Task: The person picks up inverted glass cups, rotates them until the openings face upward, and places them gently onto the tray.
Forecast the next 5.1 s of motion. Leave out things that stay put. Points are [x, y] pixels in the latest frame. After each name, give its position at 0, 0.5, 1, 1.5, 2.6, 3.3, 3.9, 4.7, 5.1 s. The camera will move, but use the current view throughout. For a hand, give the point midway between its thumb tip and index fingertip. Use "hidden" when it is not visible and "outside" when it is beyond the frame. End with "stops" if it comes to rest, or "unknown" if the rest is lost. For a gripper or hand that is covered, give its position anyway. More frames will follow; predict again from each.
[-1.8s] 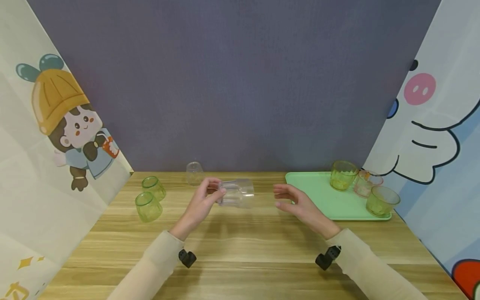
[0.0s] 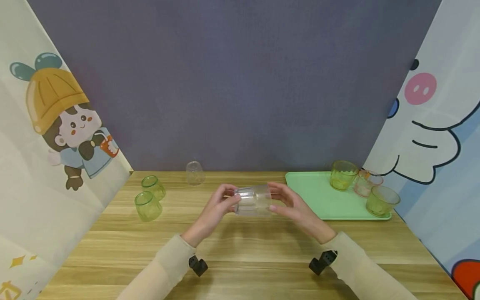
clear faceted glass cup: [253, 200] [255, 201] [257, 203] [260, 201] [268, 204] [281, 207] [295, 208] [308, 206] [314, 195]
left hand: [241, 194] [243, 195] [245, 197] [247, 196] [252, 204] [244, 200] [232, 190] [213, 173] [211, 163]
right hand: [271, 195] [271, 197] [273, 198] [276, 194] [278, 196] [288, 199] [297, 201] [306, 199] [311, 189]

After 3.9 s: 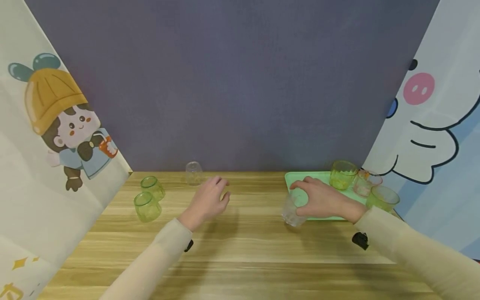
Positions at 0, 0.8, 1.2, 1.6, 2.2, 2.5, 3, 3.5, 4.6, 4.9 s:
clear faceted glass cup: [295, 208] [307, 206] [314, 195] [316, 192] [318, 174] [317, 165] [317, 160] [315, 161] [312, 170] [312, 169]
left hand: [232, 191] [213, 173] [211, 163] [205, 158] [204, 152] [203, 149] [203, 149] [201, 153] [200, 158] [202, 160]
right hand: [297, 201] [306, 199] [310, 189] [314, 186] [317, 167] [318, 158] [317, 153] [316, 155] [313, 163] [313, 162]

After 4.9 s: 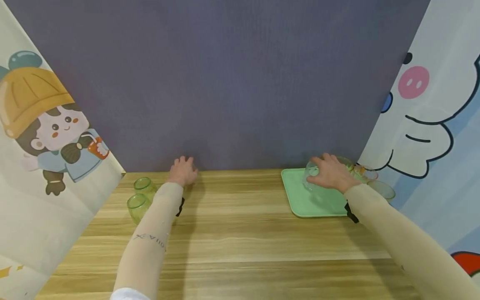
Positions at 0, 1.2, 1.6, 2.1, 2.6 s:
clear faceted glass cup: [312, 177] [312, 179] [311, 177] [309, 165] [307, 167]
right hand: [313, 169] [310, 168] [310, 166] [308, 155] [307, 158]

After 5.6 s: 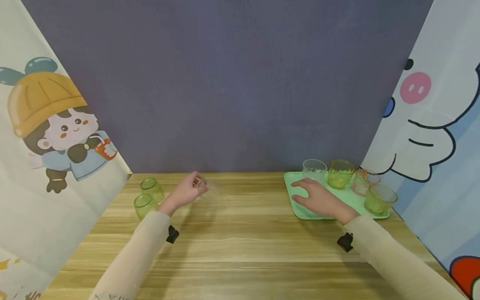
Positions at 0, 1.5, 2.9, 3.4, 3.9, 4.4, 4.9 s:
small clear glass cup: [212, 190] [222, 192] [239, 199] [245, 201] [248, 203] [251, 205] [253, 204]
left hand: [207, 184] [213, 189] [230, 194] [234, 196] [239, 199] [242, 200] [243, 202]
right hand: [294, 192] [283, 190] [268, 195] [265, 198] stops

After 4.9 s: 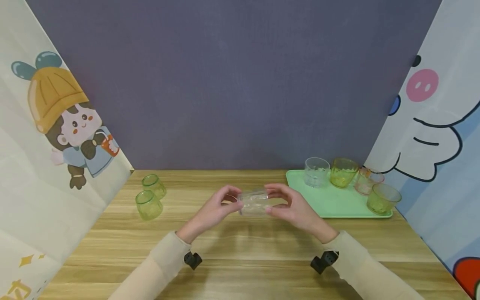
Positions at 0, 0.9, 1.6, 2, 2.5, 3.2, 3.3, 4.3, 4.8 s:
small clear glass cup: [254, 202] [268, 204] [283, 204] [295, 204] [303, 201] [308, 222] [310, 222] [328, 221] [334, 219]
left hand: [244, 199] [230, 201] [211, 194] [204, 191] [193, 189] [168, 197] [166, 197] [148, 196] [145, 196]
right hand: [267, 199] [275, 200] [286, 199] [295, 198] [303, 196] [308, 216] [310, 216] [328, 211] [334, 210]

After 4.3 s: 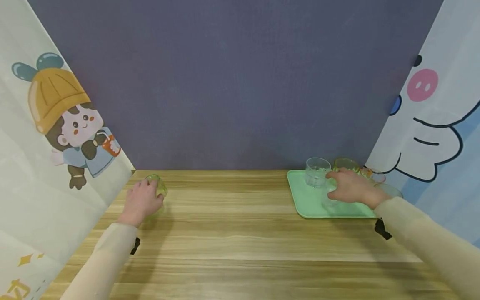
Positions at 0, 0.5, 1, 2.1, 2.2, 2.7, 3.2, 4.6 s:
small clear glass cup: [331, 196] [336, 194] [342, 194] [349, 192] [350, 192] [350, 192] [351, 191] [356, 189]
right hand: [330, 188] [336, 186] [342, 186] [351, 185] [351, 185] [355, 185] [356, 184] [344, 184]

